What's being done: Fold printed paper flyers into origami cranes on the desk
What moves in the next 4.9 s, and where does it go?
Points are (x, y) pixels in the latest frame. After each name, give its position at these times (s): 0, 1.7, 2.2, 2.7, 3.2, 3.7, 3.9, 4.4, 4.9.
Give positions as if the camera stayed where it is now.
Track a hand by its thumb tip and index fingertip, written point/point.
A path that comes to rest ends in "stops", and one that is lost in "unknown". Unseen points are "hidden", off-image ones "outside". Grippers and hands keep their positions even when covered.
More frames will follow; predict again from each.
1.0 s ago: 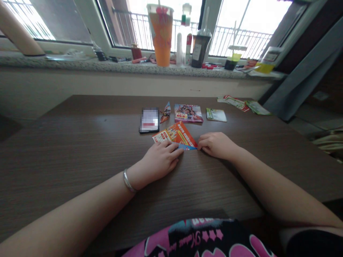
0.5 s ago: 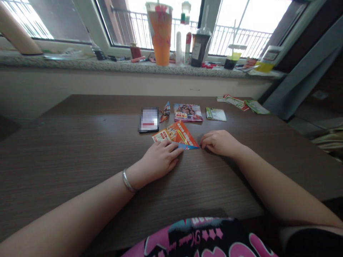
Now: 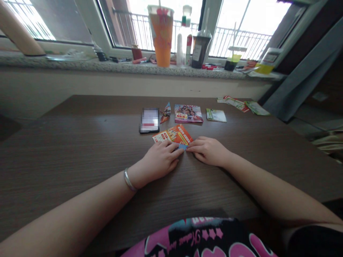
orange and blue printed paper flyer: (175, 137) (175, 139) (175, 139) (175, 139) (176, 138) (178, 138) (179, 141) (181, 146) (182, 150)
left hand: (179, 160)/(184, 152) (162, 155)/(168, 156) (153, 152)/(164, 157) (157, 152)/(157, 158) (168, 157)/(177, 151) (175, 164)/(181, 152) (175, 164)/(176, 156) (175, 162)/(184, 157) (177, 162)/(178, 159)
right hand: (194, 152)/(187, 152) (194, 151)/(188, 152) (195, 152)/(188, 153) (196, 152)/(189, 153) (196, 149)/(193, 152) (199, 145)/(192, 145) (198, 143)/(190, 142) (195, 145)/(188, 142) (192, 154)/(184, 148)

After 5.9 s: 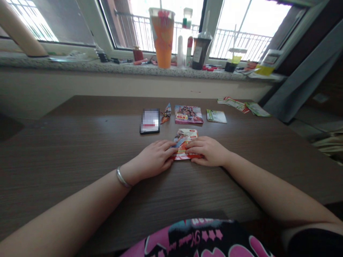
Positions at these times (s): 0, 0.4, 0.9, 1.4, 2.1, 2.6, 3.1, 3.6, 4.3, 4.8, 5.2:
orange and blue printed paper flyer: (185, 144) (188, 142) (190, 142) (191, 142) (192, 141) stops
left hand: (174, 159)/(180, 151) (173, 158)/(181, 150) (174, 169)/(184, 152) (177, 172)/(183, 150) (179, 173)/(184, 151) (178, 175)/(186, 154) (178, 176)/(186, 154) (181, 175)/(188, 155) (180, 169)/(185, 160) (180, 166)/(184, 160) (178, 164)/(183, 160)
right hand: (192, 161)/(185, 155) (191, 156)/(190, 155) (193, 151)/(193, 152) (194, 143)/(194, 147) (195, 141)/(200, 145) (197, 140)/(199, 142) (198, 140)/(199, 135) (189, 150)/(191, 150) stops

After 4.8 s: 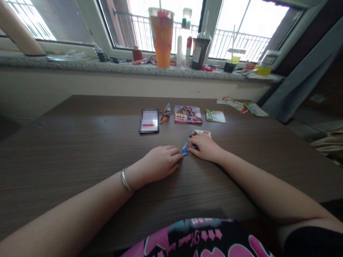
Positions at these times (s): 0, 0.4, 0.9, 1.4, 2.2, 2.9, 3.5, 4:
orange and blue printed paper flyer: (193, 141) (193, 140) (192, 141) (192, 142) (189, 141) (188, 142) (181, 135) (182, 134)
left hand: (179, 165)/(184, 159) (178, 163)/(183, 159) (172, 165)/(178, 163) (175, 162)/(183, 156) (177, 168)/(180, 161) (176, 167)/(182, 163) (178, 166)/(181, 157) (175, 167)/(181, 156)
right hand: (188, 150)/(190, 149) (188, 149)/(190, 148) (188, 150)/(191, 149) (187, 151)/(190, 150) (194, 143)/(194, 140) (194, 140)/(193, 136) (190, 146)/(187, 145) (188, 153)/(182, 151)

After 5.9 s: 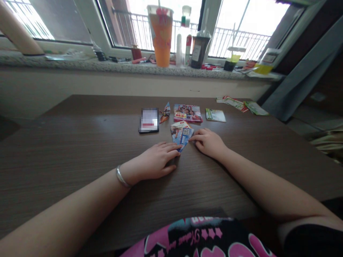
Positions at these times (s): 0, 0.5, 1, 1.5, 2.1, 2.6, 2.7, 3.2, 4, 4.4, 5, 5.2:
orange and blue printed paper flyer: (182, 135) (182, 135) (182, 136) (183, 136) (184, 136) (184, 137) (185, 137) (186, 139) (182, 141) (180, 145) stops
left hand: (176, 167)/(182, 157) (175, 167)/(182, 158) (174, 167)/(182, 158) (175, 167)/(182, 158) (182, 173)/(187, 157) (181, 174)/(188, 160) (181, 174)/(188, 161) (180, 174)/(187, 165) (180, 168)/(190, 164) (177, 159)/(181, 153) (173, 157)/(178, 146) (173, 157)/(177, 147)
right hand: (196, 141)/(188, 141) (198, 138)/(191, 138) (199, 138)/(192, 136) (200, 135)/(197, 130) (186, 151)/(191, 125) (186, 151)/(191, 125) (188, 149)/(193, 125) (194, 138)/(201, 120) (190, 143)/(184, 130) (190, 147)/(182, 133) (193, 142)/(187, 129) (195, 136)/(187, 132)

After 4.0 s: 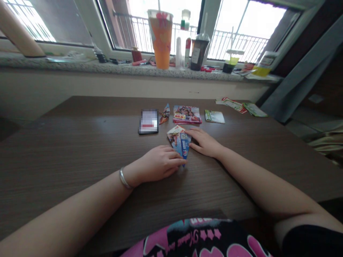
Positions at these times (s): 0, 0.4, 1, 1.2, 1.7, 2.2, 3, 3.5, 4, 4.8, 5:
orange and blue printed paper flyer: (180, 142) (179, 146) (176, 147) (178, 147) (179, 149) (179, 150) (178, 148) stops
left hand: (179, 168)/(188, 165) (176, 160)/(179, 154) (171, 158)/(177, 147) (171, 157)/(176, 148) (171, 157)/(178, 147) (171, 158)/(171, 136) (164, 141)/(169, 141) (169, 153)/(175, 154) (170, 153)/(173, 147) (158, 149)/(161, 148) (158, 149)/(165, 145)
right hand: (189, 144)/(183, 132) (188, 148)/(181, 135) (191, 143)/(185, 131) (193, 137)/(186, 134) (191, 149)/(185, 146) (191, 154)/(180, 144) (190, 152)/(181, 144) (191, 151)/(182, 142) (192, 149)/(185, 146) (198, 148)/(187, 144) (195, 148)/(187, 146)

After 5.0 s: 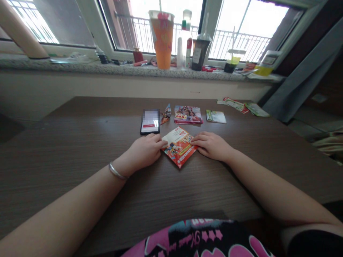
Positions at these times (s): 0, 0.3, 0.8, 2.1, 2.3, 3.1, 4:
orange and blue printed paper flyer: (179, 146) (180, 145) (179, 143) (180, 139) stops
left hand: (160, 149)/(167, 145) (159, 149)/(166, 145) (162, 147)/(161, 147) (168, 145)/(159, 146) (168, 144)/(160, 143) (173, 146)/(161, 141) (162, 145)/(163, 142)
right hand: (197, 148)/(189, 145) (197, 147)/(192, 147) (196, 147)/(192, 147) (190, 143)/(192, 132) (187, 144)/(190, 132) (183, 145)/(188, 134) (197, 143)/(192, 138)

